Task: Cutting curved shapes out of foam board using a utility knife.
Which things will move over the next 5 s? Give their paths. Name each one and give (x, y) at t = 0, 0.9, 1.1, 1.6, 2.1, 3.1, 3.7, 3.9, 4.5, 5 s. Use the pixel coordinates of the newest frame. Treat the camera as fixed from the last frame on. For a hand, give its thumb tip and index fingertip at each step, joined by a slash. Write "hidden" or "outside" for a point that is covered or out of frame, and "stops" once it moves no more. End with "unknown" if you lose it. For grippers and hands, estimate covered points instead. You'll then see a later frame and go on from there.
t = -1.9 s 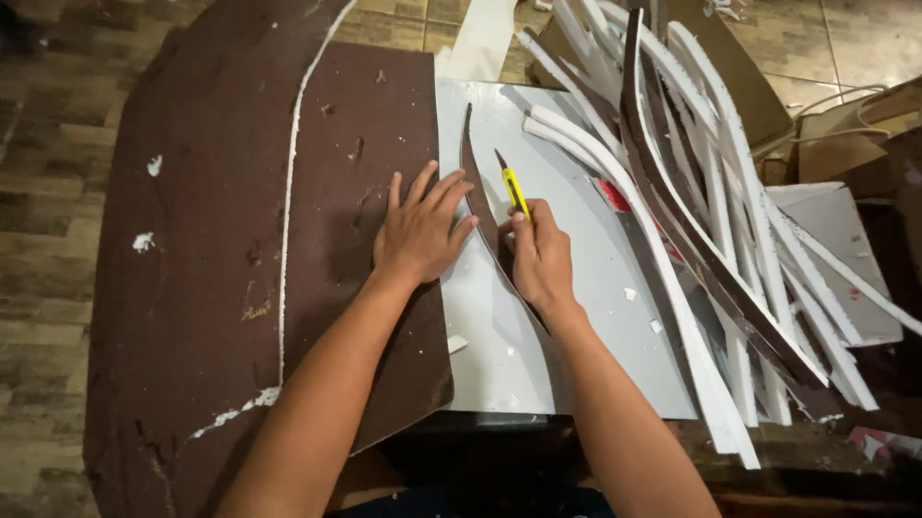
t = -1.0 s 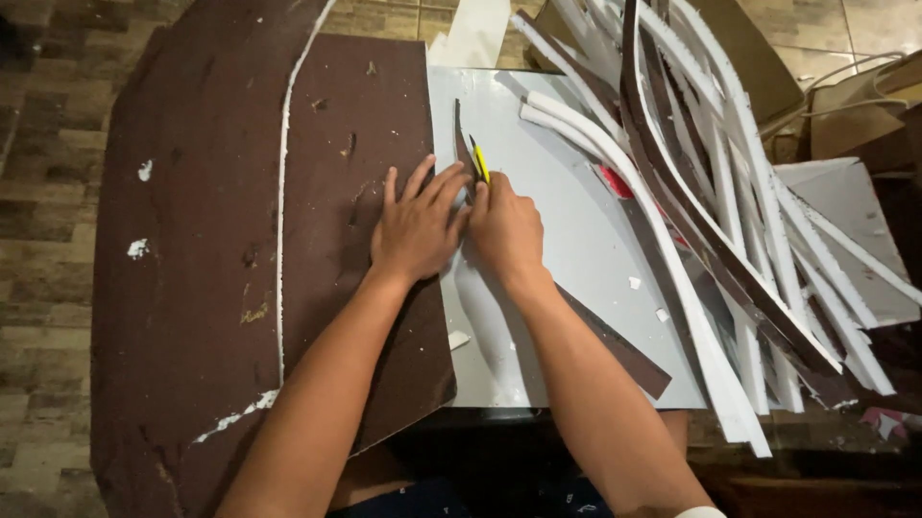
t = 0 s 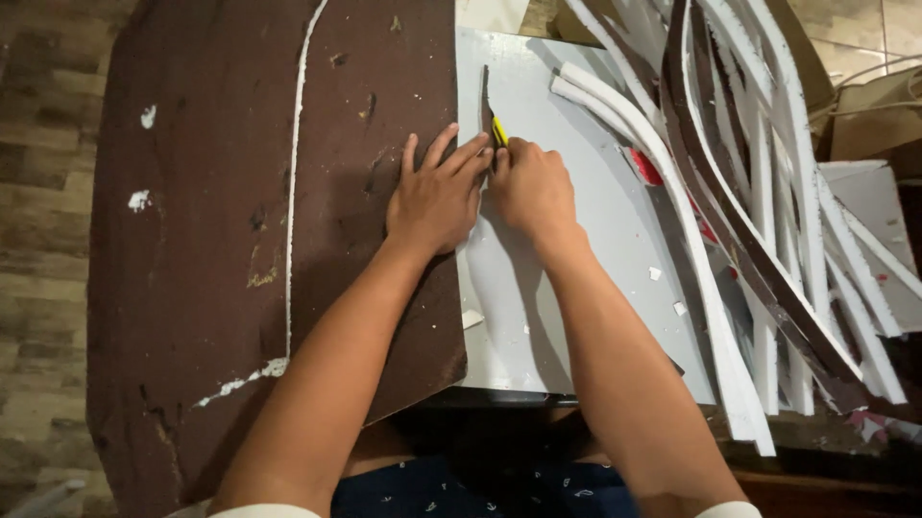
yellow utility knife: (498, 131) (507, 166) (511, 179) (531, 212) (551, 245) (531, 215) (561, 258) (575, 279) (618, 347) (644, 391)
curved brown foam strip: (490, 115) (529, 238) (523, 223) (535, 235) (537, 234) (528, 229) (535, 229) (539, 239) stops
right hand: (504, 155)/(506, 166) (527, 187)/(543, 212) (532, 200)/(550, 224) (554, 236)/(570, 258) (578, 272)/(587, 285) (547, 237)/(563, 253) (581, 283)/(592, 293) (595, 306)/(604, 309) (636, 379)/(634, 374) (663, 430)/(662, 417)

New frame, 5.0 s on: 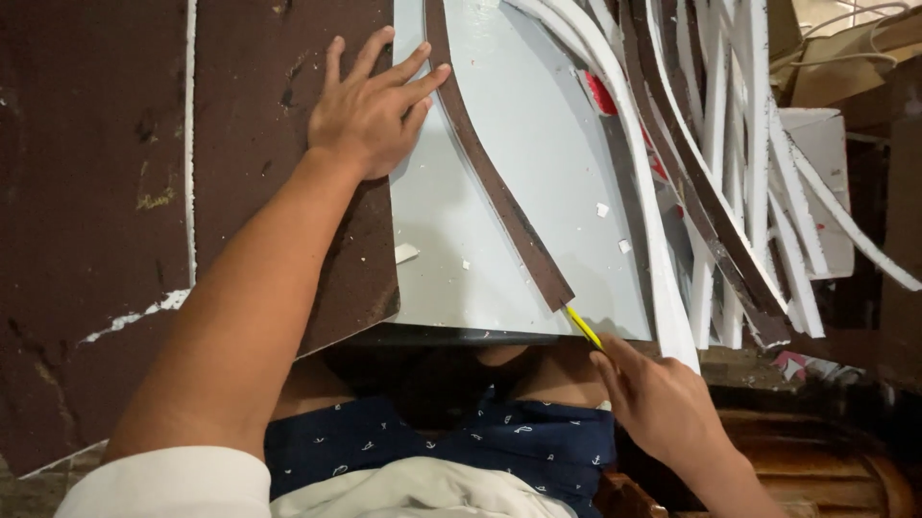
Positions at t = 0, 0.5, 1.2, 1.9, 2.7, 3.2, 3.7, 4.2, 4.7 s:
yellow utility knife: (583, 327) (637, 314) (559, 242) (577, 249) (588, 203) (910, 119) (851, 101) (852, 85) (400, 190)
curved brown foam strip: (484, 170) (484, 168) (500, 144) (508, 189) (561, 217) (562, 188) (746, 168) (710, 196) (710, 196)
thin curved brown foam strip: hidden hidden hidden (515, 174) (552, 190) (821, 156) (814, 159) (789, 174) (719, 169)
wide brown foam board: (236, 118) (236, 118) (236, 118) (236, 118) (236, 118) (236, 118) (236, 118) (236, 118) (257, 146)
left hand: (428, 100)/(447, 70) (435, 104)/(448, 68) (458, 51)/(457, 57) (496, 107)/(489, 106) (546, 193)/(533, 193) (548, 138)/(530, 136) (715, 129)/(666, 93) (490, 129)/(482, 81) (46, 237)/outside
right hand: (598, 363)/(599, 351) (636, 344)/(629, 332) (511, 262)/(541, 274) (547, 270)/(532, 289) (546, 217)/(534, 221) (799, 139)/(800, 148) (820, 102)/(807, 119) (814, 103)/(792, 125) (371, 234)/(414, 239)

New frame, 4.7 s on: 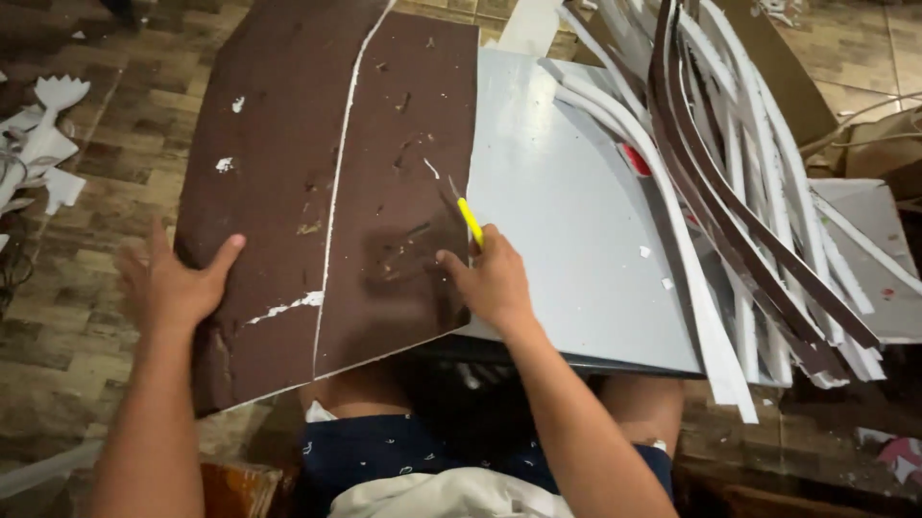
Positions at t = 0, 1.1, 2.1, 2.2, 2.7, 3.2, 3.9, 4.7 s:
yellow utility knife: (470, 220) (568, 238) (514, 226) (482, 228) (543, 265) (675, 323) (576, 263) (617, 216)
wide brown foam board: (367, 194) (388, 218) (399, 188) (393, 187) (260, 221) (272, 208) (295, 236) (418, 217)
curved brown foam board with white scuffs: (264, 176) (259, 193) (272, 162) (276, 159) (413, 169) (537, 233) (426, 177) (260, 212)
left hand: (242, 237)/(163, 213) (207, 267)/(191, 279) (236, 259)/(231, 260) (244, 256)/(247, 255) (406, 309)/(391, 281) (402, 339)/(413, 284) (369, 299)/(383, 269) (213, 303)/(224, 303)
right hand: (446, 253)/(478, 259) (530, 260)/(559, 269) (474, 259)/(498, 259) (442, 257)/(469, 256) (510, 289)/(531, 294) (636, 349)/(658, 361) (530, 283)/(559, 309) (564, 244)/(591, 241)

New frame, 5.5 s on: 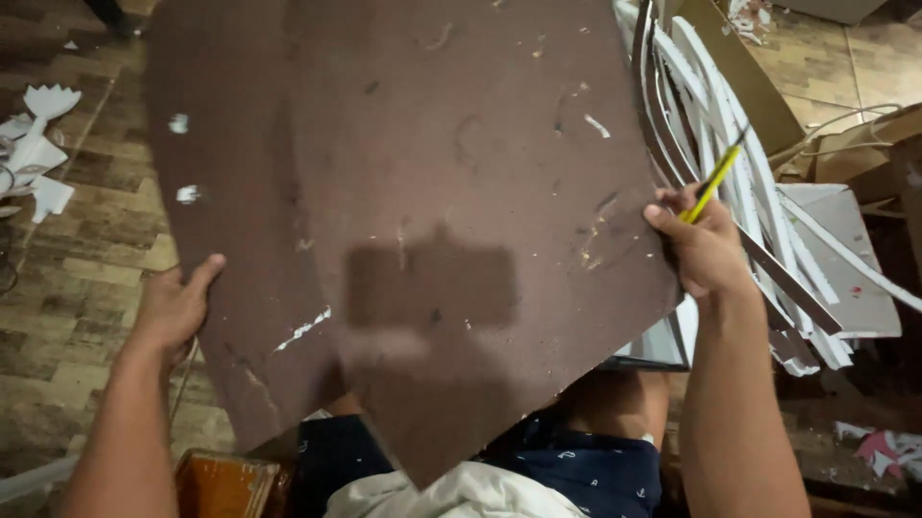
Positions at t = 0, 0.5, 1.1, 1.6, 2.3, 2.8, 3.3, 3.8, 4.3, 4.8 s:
yellow utility knife: (713, 181) (610, 215) (649, 232) (620, 287) (570, 187) (491, 90) stops
wide brown foam board: (468, 201) (424, 251) (438, 239) (427, 253) (440, 246) (428, 223) stops
left hand: (218, 257)/(226, 266) (203, 261)/(178, 265) (348, 216)/(330, 179) (325, 201)/(287, 174) (471, 113)/(461, 81) (477, 116)/(462, 90) (477, 115)/(462, 89) (474, 118)/(462, 90) stops
right hand: (644, 215)/(676, 209) (569, 247)/(601, 247) (608, 254)/(633, 266) (581, 309)/(593, 307) (569, 207)/(546, 207) (486, 112)/(495, 121) (483, 111)/(492, 120) (481, 115)/(493, 119) (484, 101)/(494, 114) (487, 101)/(497, 115)

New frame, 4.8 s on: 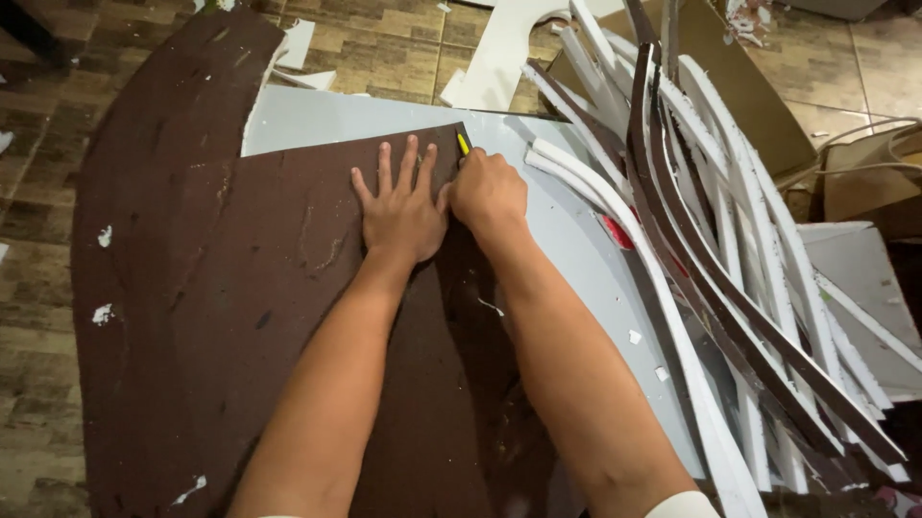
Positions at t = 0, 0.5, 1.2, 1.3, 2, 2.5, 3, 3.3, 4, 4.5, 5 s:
yellow utility knife: (464, 145) (467, 157) (476, 180) (477, 186) (491, 214) (491, 212) (501, 235) (506, 247) (524, 283) (531, 306) (545, 340)
right hand: (464, 164)/(477, 176) (470, 178)/(482, 190) (480, 203)/(495, 214) (483, 208)/(496, 218) (498, 237)/(512, 247) (496, 235)/(514, 244) (508, 256)/(522, 275) (512, 267)/(529, 285) (529, 304)/(545, 329) (537, 329)/(552, 354) (549, 364)/(567, 392)

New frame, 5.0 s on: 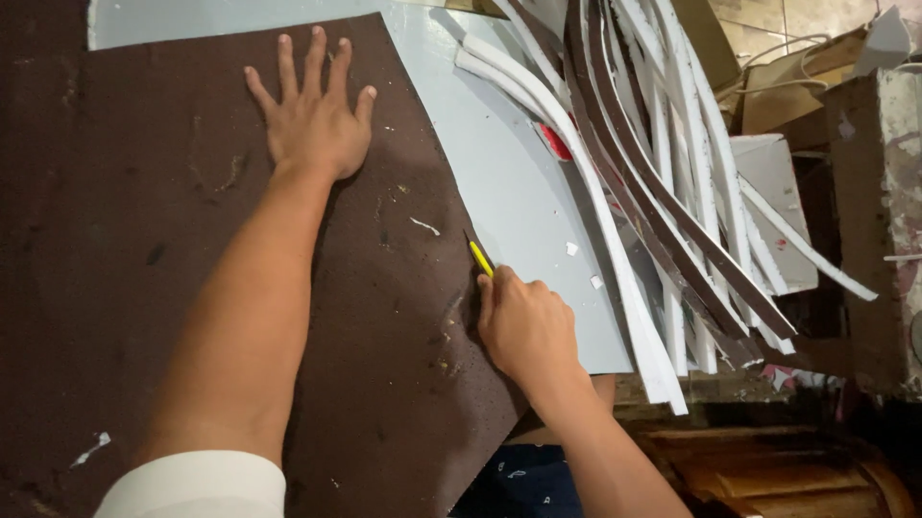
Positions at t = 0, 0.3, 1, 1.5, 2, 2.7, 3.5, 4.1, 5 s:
yellow utility knife: (481, 258) (495, 291) (495, 288) (513, 319) (544, 371) (561, 401) (611, 385) (537, 242) (517, 209)
left hand: (371, 87)/(341, 40) (372, 87)/(341, 40) (372, 88)/(341, 41) (373, 88)/(342, 41) (373, 88)/(342, 41) (374, 88)/(343, 42) (374, 89)/(344, 42) (372, 76)/(339, 28) (345, 43)/outside
right hand: (486, 281)/(506, 307) (501, 314)/(522, 337) (503, 310)/(525, 331) (520, 343)/(542, 363) (549, 400)/(568, 415) (566, 432)/(578, 433) (602, 406)/(612, 436) (495, 268)/(532, 274) (485, 243)/(516, 240)

